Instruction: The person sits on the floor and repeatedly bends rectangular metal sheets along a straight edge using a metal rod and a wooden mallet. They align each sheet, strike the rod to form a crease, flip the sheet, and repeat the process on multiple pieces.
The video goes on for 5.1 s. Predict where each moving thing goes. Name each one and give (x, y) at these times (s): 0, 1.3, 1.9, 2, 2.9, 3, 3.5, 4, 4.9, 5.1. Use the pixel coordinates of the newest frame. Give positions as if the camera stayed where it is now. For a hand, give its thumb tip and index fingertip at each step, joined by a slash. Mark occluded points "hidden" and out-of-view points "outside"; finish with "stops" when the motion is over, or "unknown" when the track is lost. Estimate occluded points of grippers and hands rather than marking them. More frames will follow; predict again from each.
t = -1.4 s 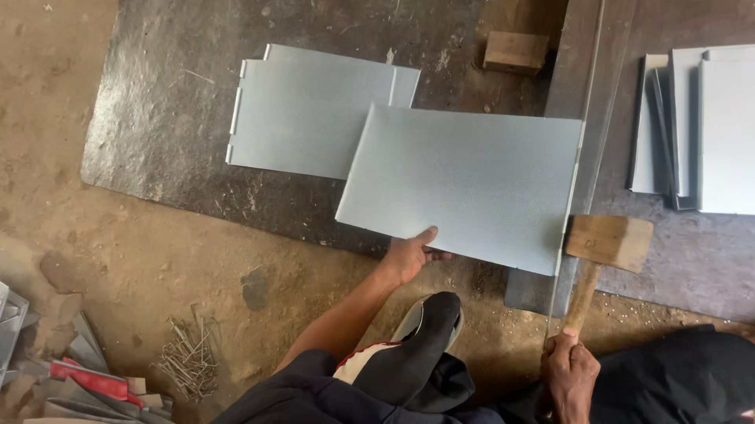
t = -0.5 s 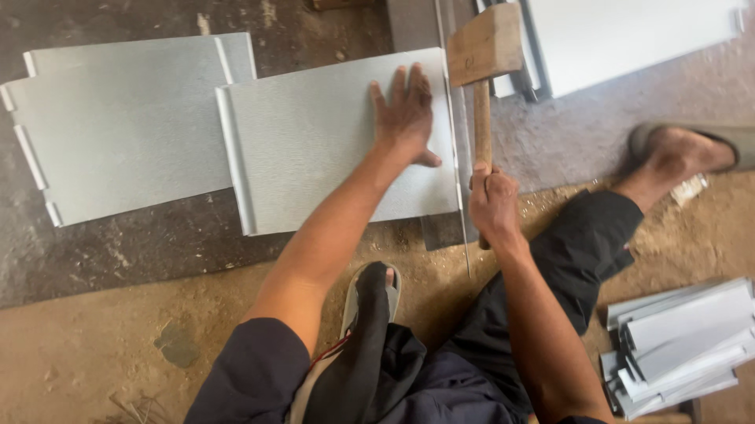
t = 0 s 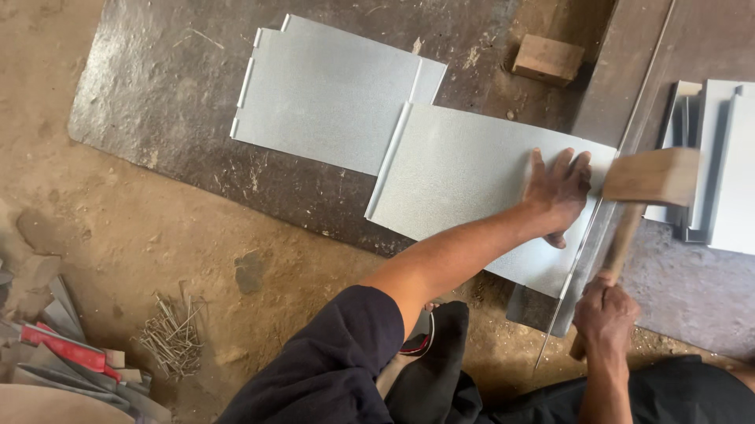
galvanized metal sheet with folded edges: (490, 194) hidden (486, 194) (485, 208) (526, 161) (526, 161) (506, 162) (494, 144) (498, 201) (498, 201)
wooden mallet: (643, 194) (609, 319) (661, 329) (650, 321) stops
thin metal rod: (603, 191) (603, 191) (603, 191) (603, 191) (603, 191) (493, 261) (545, 315) outside (655, 387) (641, 344)
right hand: (607, 275)/(586, 297) (561, 395)/(545, 411) (591, 387)/(562, 401) (593, 372)/(574, 386) (604, 291)/(624, 302) (593, 296)/(612, 306) (601, 351)/(602, 360) outside outside (691, 386)/(712, 409)

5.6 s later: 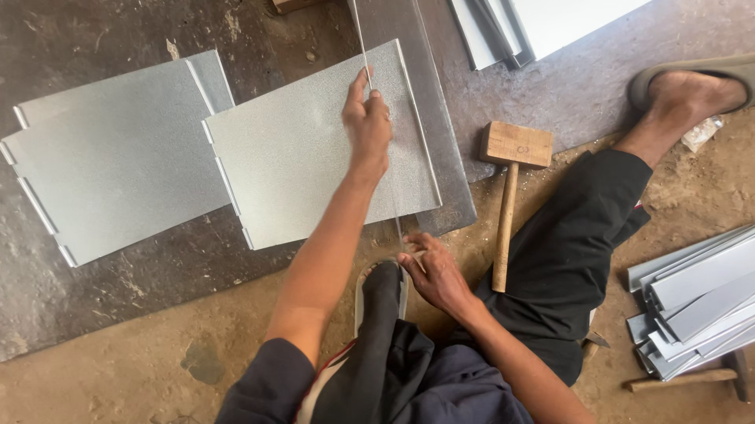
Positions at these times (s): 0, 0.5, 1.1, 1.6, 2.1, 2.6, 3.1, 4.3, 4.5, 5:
galvanized metal sheet with folded edges: (324, 147) (324, 147) (325, 149) (319, 153) (314, 158) (311, 157) (312, 153) (314, 161) (316, 159) (315, 155)
wooden mallet: (516, 159) (516, 159) (516, 159) (507, 177) (459, 186) (464, 194) (454, 150) (480, 189) (478, 196) (467, 72)
thin metal rod: (380, 135) (419, 131) (438, 146) (431, 143) (428, 148) (425, 145) (425, 138) (433, 148) (433, 146) (425, 125)
left hand: (380, 96)/(370, 67) (414, 128)/(406, 93) (432, 144)/(432, 120) (429, 136)/(429, 113) (432, 133)/(430, 116) (426, 130)/(426, 112) (423, 125)/(427, 109) (430, 127)/(429, 113) (431, 128)/(432, 113) (447, 129)/(422, 112)
right hand: (402, 254)/(415, 259) (436, 245)/(436, 261) (500, 212)/(516, 212) (496, 254)/(491, 276) (476, 259)/(478, 274) (478, 266)/(480, 284) (473, 233)/(476, 250) (479, 261)/(480, 282) (484, 266)/(481, 273) (476, 188)/(472, 203)

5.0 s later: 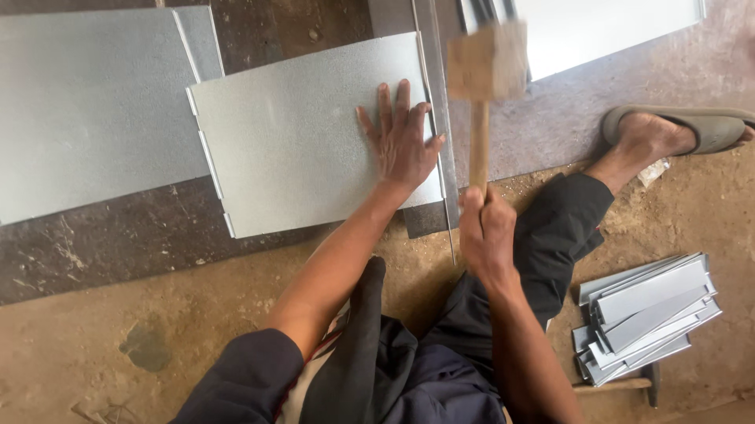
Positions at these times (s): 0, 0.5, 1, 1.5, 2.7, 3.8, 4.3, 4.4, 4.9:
wooden mallet: (485, 78) (454, 36) (450, 64) (462, 78) (501, 27) (459, 94) (463, 145) (476, 157) (476, 118)
left hand: (447, 132)/(426, 111) (440, 138)/(426, 120) (440, 136)/(429, 128) (439, 138)/(427, 139) (438, 133)/(429, 116) (417, 156)/(402, 67) stops
right hand: (474, 193)/(466, 207) (462, 140)/(463, 164) (460, 163)/(466, 189) (466, 178)/(473, 205) (484, 133)/(467, 159) (460, 197)/(467, 226) (464, 232)/(465, 250) (471, 239)/(467, 248) (471, 208)/(469, 228)

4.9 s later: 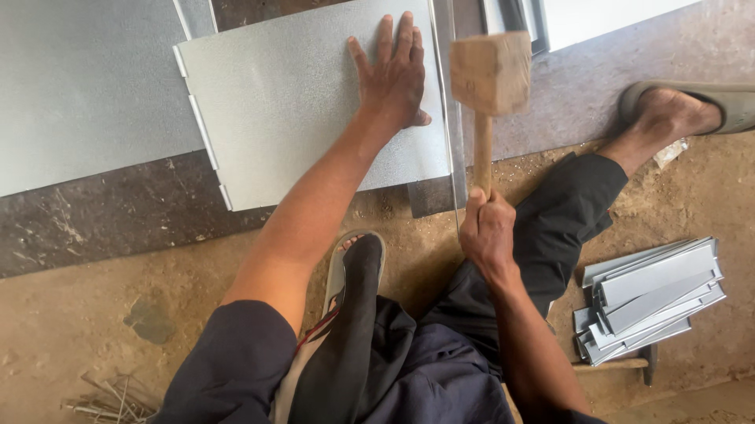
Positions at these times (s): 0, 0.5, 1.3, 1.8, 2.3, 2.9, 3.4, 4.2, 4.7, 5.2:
galvanized metal sheet with folded edges: (316, 101) (319, 101) (318, 101) (316, 97) (319, 98) (319, 98) (316, 102) (309, 102) (345, 108) (341, 106)
wooden mallet: (488, 90) (557, 65) (499, 125) (512, 75) (528, 27) (521, 70) (481, 160) (469, 151) (458, 169) (453, 171)
left hand: (427, 125)/(413, 28) (428, 121)/(416, 25) (428, 125)/(416, 29) (430, 121)/(418, 23) (430, 121)/(417, 24) (428, 123)/(415, 31) (426, 123)/(415, 35) (321, 174)/(310, 156) (421, 173)/(424, 159) (416, 177)/(419, 166)
right hand: (478, 187)/(475, 207) (510, 170)/(483, 195) (480, 213)/(474, 228) (482, 176)/(479, 199) (486, 138)/(478, 169) (489, 173)/(485, 200) (479, 239)/(477, 253) (470, 238)/(469, 263) (461, 257)/(459, 273) (456, 262)/(450, 275)

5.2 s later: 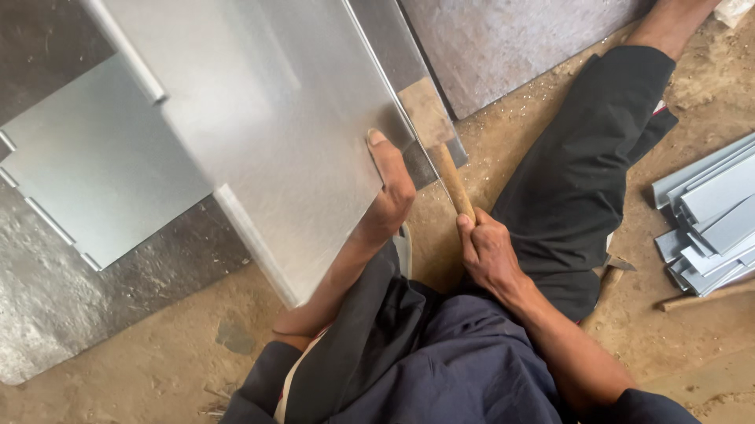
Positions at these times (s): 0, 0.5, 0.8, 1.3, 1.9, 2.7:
galvanized metal sheet with folded edges: (260, 112) (252, 103) (262, 92) (257, 96) (255, 81) (245, 82)
wooden mallet: (432, 126) (417, 107) (410, 75) (390, 38) outside outside
right hand: (462, 221)/(464, 235) (450, 200)/(460, 222) (444, 181)/(454, 204) (427, 146)/(440, 173) (407, 97)/(420, 122) (377, 55)/(398, 88)

